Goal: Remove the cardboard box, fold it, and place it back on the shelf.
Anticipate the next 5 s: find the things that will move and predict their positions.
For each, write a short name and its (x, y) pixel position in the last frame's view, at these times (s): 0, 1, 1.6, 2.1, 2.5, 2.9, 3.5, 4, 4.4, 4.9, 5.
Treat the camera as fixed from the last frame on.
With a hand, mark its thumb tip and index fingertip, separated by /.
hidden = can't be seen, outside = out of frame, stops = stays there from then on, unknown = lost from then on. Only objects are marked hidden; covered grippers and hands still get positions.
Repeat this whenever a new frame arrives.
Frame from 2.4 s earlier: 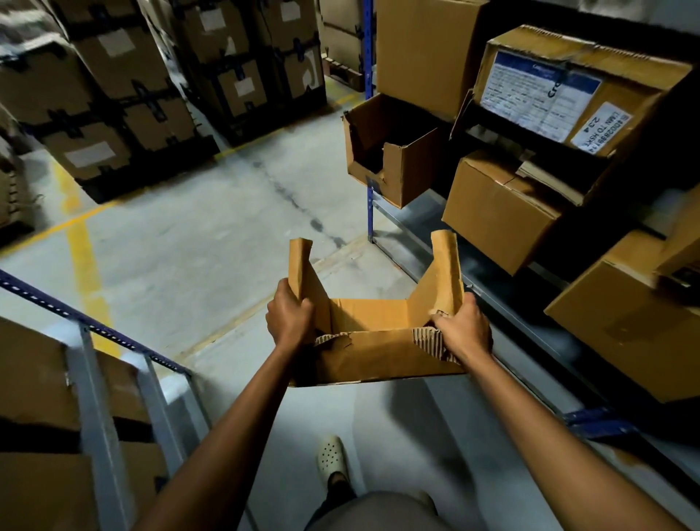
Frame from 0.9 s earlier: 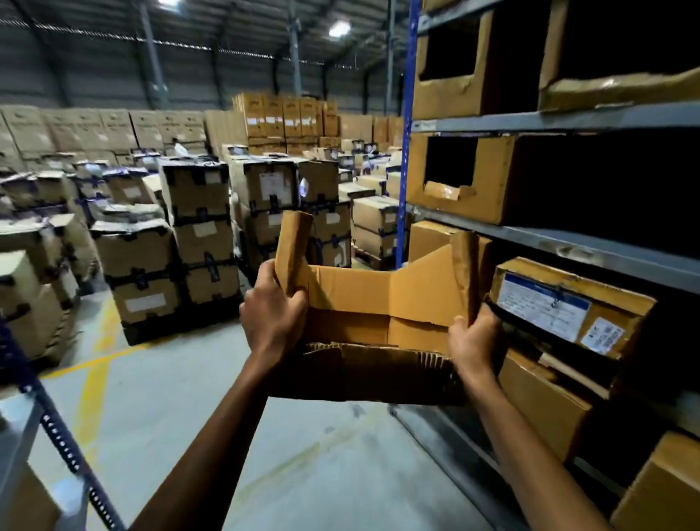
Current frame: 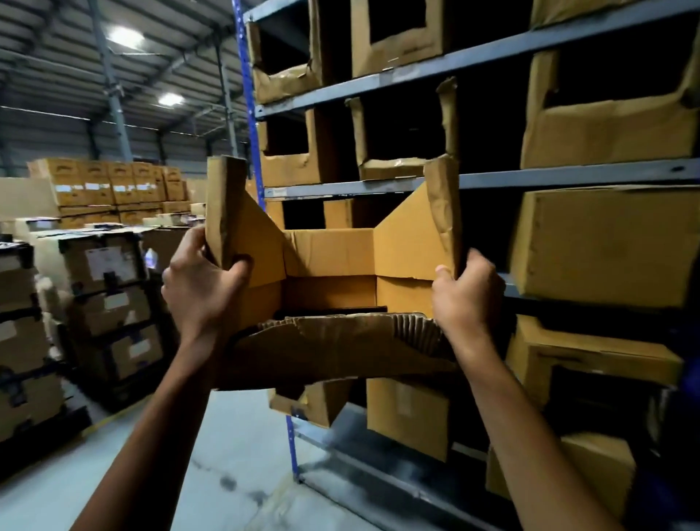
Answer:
open-front cardboard box with torn low lip: (334, 290) (424, 276) (415, 276) (411, 275) (411, 261) (411, 250) (408, 241) stops
left hand: (247, 255)/(219, 229) (333, 249)/(319, 227) (344, 259)/(325, 235) (360, 261)/(334, 233) (360, 251)/(347, 230) (367, 243)/(355, 230) (370, 238)/(364, 234) (372, 235)/(367, 234) (375, 233)/(368, 233) stops
right hand: (446, 260)/(453, 254) (552, 263)/(552, 260) (503, 267)/(514, 270) (478, 264)/(488, 262) (466, 255)/(488, 251) (451, 246)/(460, 246) (439, 238)/(454, 238) (435, 232)/(455, 234) (441, 241)/(453, 240) (436, 246)/(458, 236) (434, 247)/(458, 237)

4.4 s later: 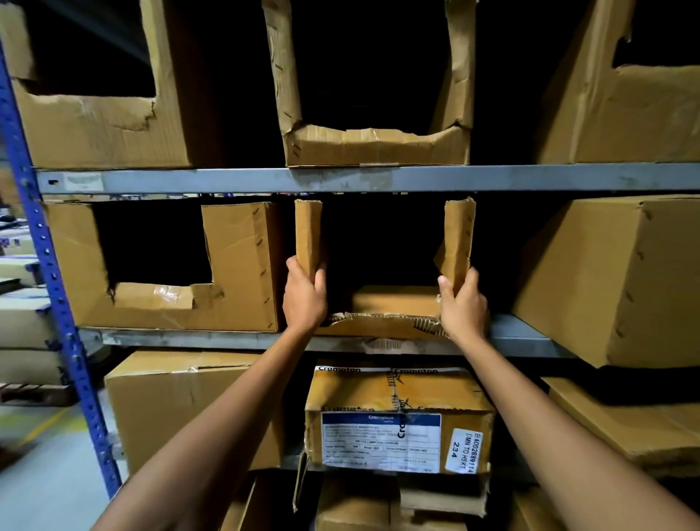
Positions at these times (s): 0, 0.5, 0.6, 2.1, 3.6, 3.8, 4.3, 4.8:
plain open-front cardboard box with creased lip: (612, 279) (612, 279) (612, 279) (612, 279) (559, 281) (559, 291) (575, 324) outside
left hand: (320, 268)/(304, 268) (326, 265)/(304, 268) (328, 267)/(305, 269) (573, 260)/(535, 215) (648, 288)/(630, 290) (669, 309)/(619, 304) outside unknown
right hand: (444, 280)/(456, 276) (437, 289)/(469, 270) (437, 291)/(471, 271) (672, 286)/outside outside outside outside unknown

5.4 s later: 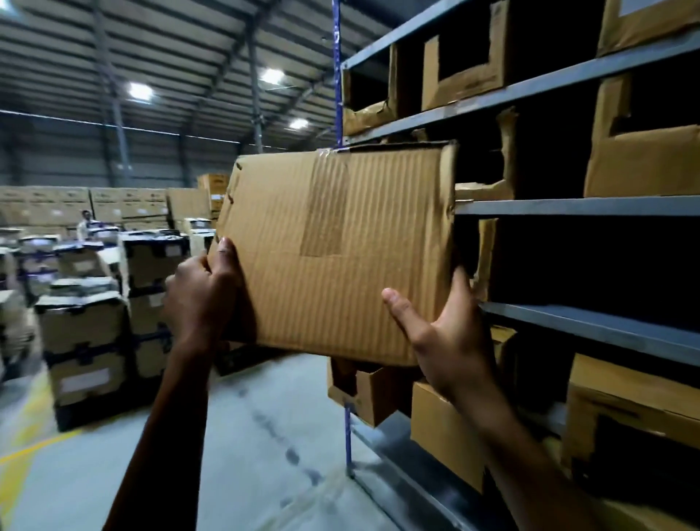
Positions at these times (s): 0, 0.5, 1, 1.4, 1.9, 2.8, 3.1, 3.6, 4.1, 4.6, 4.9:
plain open-front cardboard box with creased lip: (337, 254) (328, 343) (380, 418) (371, 475) (354, 478) (339, 489) (318, 479) (295, 501) (297, 530) (290, 514) (310, 522)
left hand: (220, 239)/(218, 274) (259, 325)/(245, 343) (345, 418)/(321, 389) (316, 416)/(318, 401) (331, 421)/(330, 413) (325, 450)/(325, 448) (329, 465)/(329, 464) (280, 485)/(281, 484) (283, 505)/(286, 498) (278, 493)/(281, 482) (271, 486)/(274, 485)
right hand: (388, 294)/(435, 258) (369, 330)/(382, 316) (415, 388)/(418, 391) (410, 410)/(408, 415) (343, 449)/(350, 414) (337, 431)/(339, 434) (331, 444)/(331, 445) (316, 484)/(311, 445) (292, 502)/(306, 485) (307, 492)/(315, 475) (307, 471)/(326, 466)

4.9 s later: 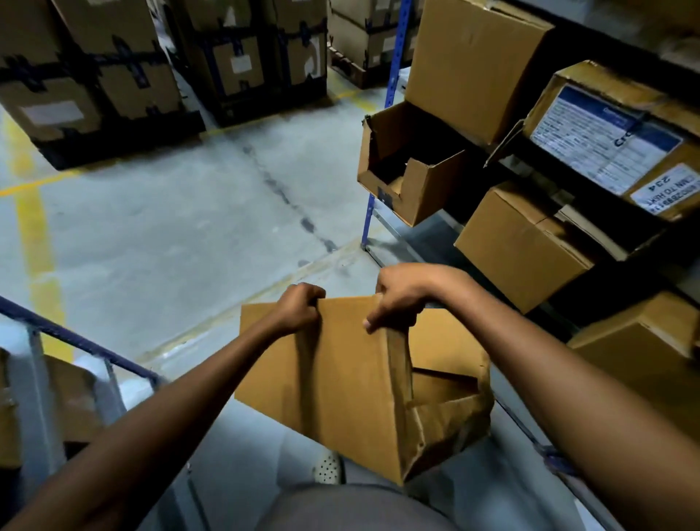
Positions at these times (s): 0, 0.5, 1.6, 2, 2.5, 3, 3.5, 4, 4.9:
plain open-front cardboard box with creased lip: (366, 383) (373, 382) (379, 332) (405, 351) (534, 454) outside hidden hidden hidden
left hand: (307, 315)/(310, 313) (362, 333)/(342, 295) (327, 277)/(323, 247) (346, 285)/(330, 270) (420, 364)/(403, 319) unknown
right hand: (364, 326)/(390, 318) (336, 287)/(357, 293) (436, 321)/(444, 313) (484, 329)/(487, 317) (617, 427)/(627, 398) outside unknown

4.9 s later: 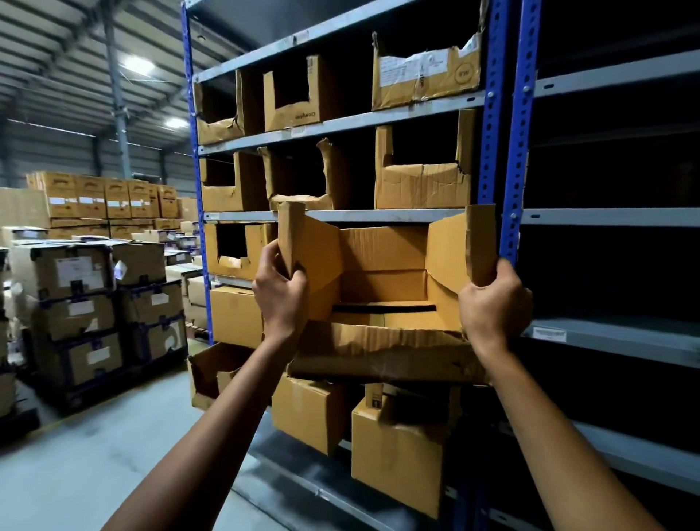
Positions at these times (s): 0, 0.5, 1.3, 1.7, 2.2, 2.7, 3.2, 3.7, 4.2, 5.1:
plain open-front cardboard box with creased lip: (385, 296) (374, 299) (384, 274) (403, 271) (421, 268) (423, 268) (418, 268) stops
Crompton-printed cut-out cardboard box: (410, 396) (410, 396) (410, 396) (410, 396) (410, 396) (410, 396) (410, 396) (410, 396) (410, 396) (431, 372)
left hand: (297, 266)/(282, 245) (325, 279)/(305, 256) (362, 267)/(338, 240) (383, 271)/(361, 244) (394, 264)/(381, 245) (394, 270)/(384, 246) (386, 268)/(374, 251) (377, 337)/(373, 319) (386, 290)/(370, 273) (389, 341)/(381, 330)
right hand: (476, 279)/(485, 268) (415, 286)/(437, 284) (419, 269)/(452, 262) (441, 279)/(455, 257) (457, 276)/(470, 255) (462, 282)/(471, 257) (458, 292)/(466, 269) (430, 363)/(441, 340) (436, 309)/(439, 289) (438, 353)/(451, 353)

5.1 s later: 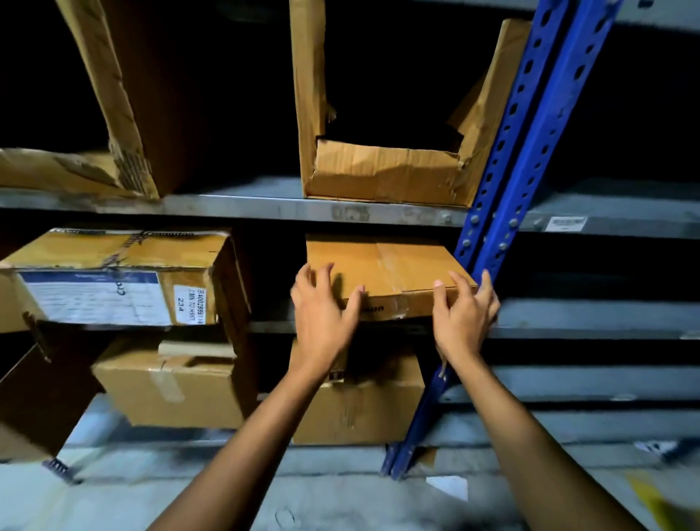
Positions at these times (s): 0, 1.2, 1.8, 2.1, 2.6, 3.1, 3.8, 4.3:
Crompton-printed cut-out cardboard box: (388, 293) (424, 415) outside outside outside outside outside outside
left hand: (360, 287)/(330, 263) outside unknown
right hand: (439, 284)/(448, 276) (637, 510)/(654, 360) unknown

